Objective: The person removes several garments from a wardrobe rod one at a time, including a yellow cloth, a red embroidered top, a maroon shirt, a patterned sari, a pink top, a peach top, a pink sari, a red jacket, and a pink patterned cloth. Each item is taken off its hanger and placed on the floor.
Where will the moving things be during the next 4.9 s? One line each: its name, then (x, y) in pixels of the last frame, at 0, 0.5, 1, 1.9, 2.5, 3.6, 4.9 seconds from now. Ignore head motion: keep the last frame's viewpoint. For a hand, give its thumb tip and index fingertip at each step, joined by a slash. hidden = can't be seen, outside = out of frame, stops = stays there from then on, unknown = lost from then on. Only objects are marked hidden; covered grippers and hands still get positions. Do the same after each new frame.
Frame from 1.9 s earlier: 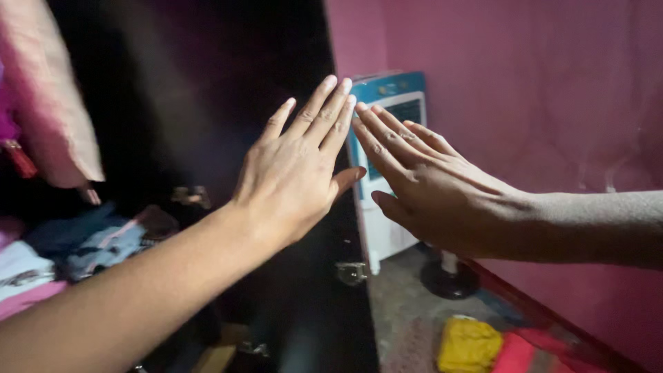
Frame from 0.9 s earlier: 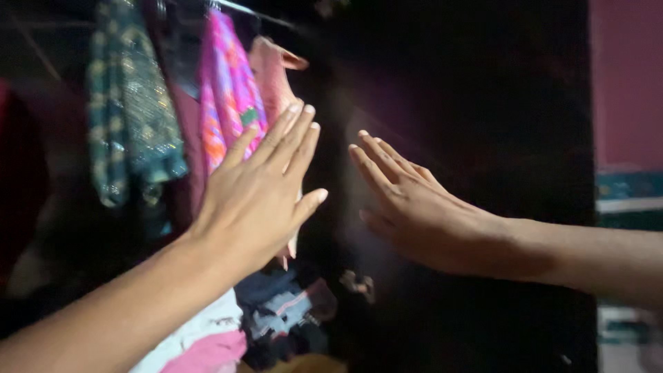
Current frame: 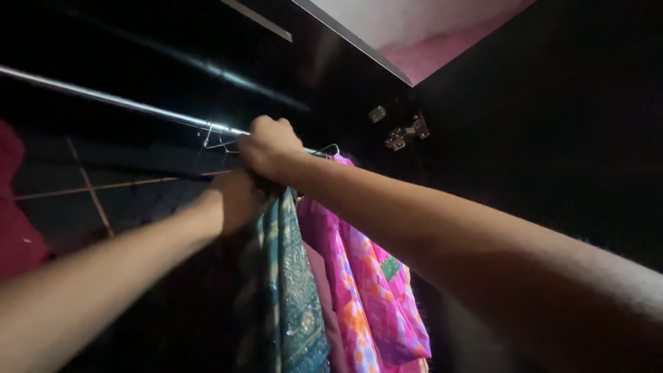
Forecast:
teal and gold striped sari on hanger: (271, 280) (241, 263) (173, 273) (184, 243) (232, 236) (259, 260) (278, 251)
left hand: (270, 191)/(264, 183) (241, 157)/(220, 171) (189, 150)/(188, 155) (161, 86)/(203, 90) (184, 138)/(150, 143) (166, 152)/(147, 173) (256, 187)/(275, 198)
right hand: (243, 138)/(257, 140) (238, 122)/(244, 134) (219, 106)/(220, 124) (194, 49)/(196, 42) (225, 83)/(219, 74) (261, 85)/(262, 92) (294, 75)/(278, 89)

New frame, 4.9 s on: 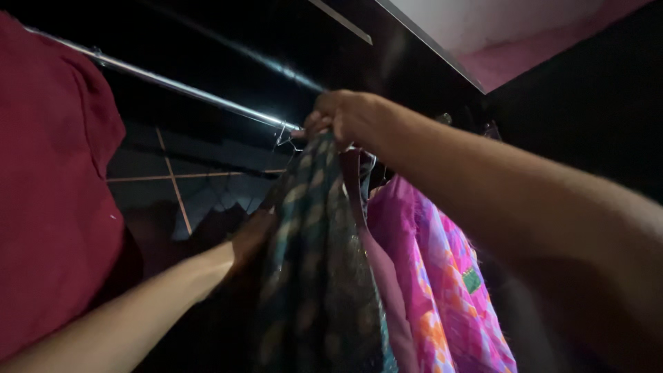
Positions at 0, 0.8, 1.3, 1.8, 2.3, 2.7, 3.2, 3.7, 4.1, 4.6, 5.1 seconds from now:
teal and gold striped sari on hanger: (311, 264) (323, 279) outside hidden hidden hidden hidden hidden hidden hidden hidden
left hand: (291, 203)/(307, 214) (262, 215)/(259, 221) (247, 175)/(275, 221) (416, 92)/(417, 149) unknown
right hand: (327, 99)/(312, 112) (388, 74)/(369, 84) (418, 154)/(401, 173) outside unknown

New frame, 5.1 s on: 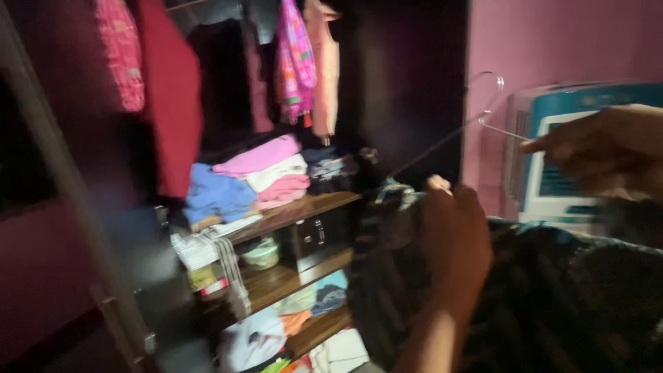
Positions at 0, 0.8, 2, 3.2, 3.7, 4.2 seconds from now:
teal and gold striped sari on hanger: (508, 300) (542, 323) outside outside outside outside
left hand: (462, 191)/(454, 191) (648, 192)/(634, 223) outside outside outside outside
right hand: (543, 147)/(528, 158) (626, 144)/(609, 157) outside outside outside outside

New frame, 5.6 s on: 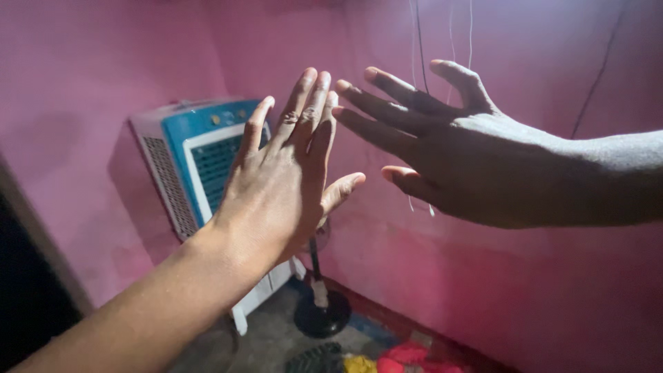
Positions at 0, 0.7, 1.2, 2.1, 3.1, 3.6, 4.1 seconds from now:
left hand: (358, 177)/(328, 92) outside unknown
right hand: (387, 182)/(338, 106) outside unknown

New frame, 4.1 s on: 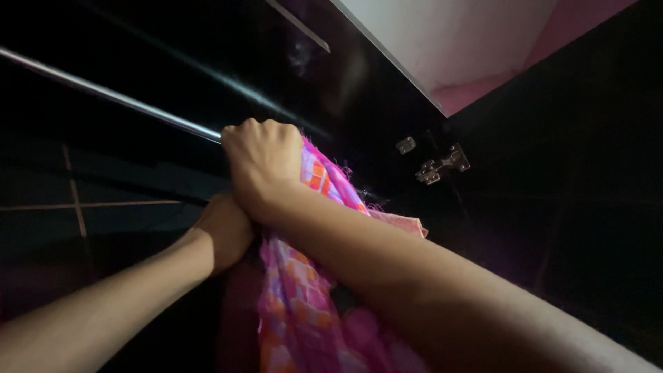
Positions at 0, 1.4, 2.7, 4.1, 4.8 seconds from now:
maroon vest on hanger: (240, 311) outside hidden hidden hidden
pink patterned sari on hanger: (316, 290) (500, 288) stops
left hand: (253, 226)/(255, 227) (575, 188)/(515, 200) unknown
right hand: (249, 159)/(242, 160) outside unknown

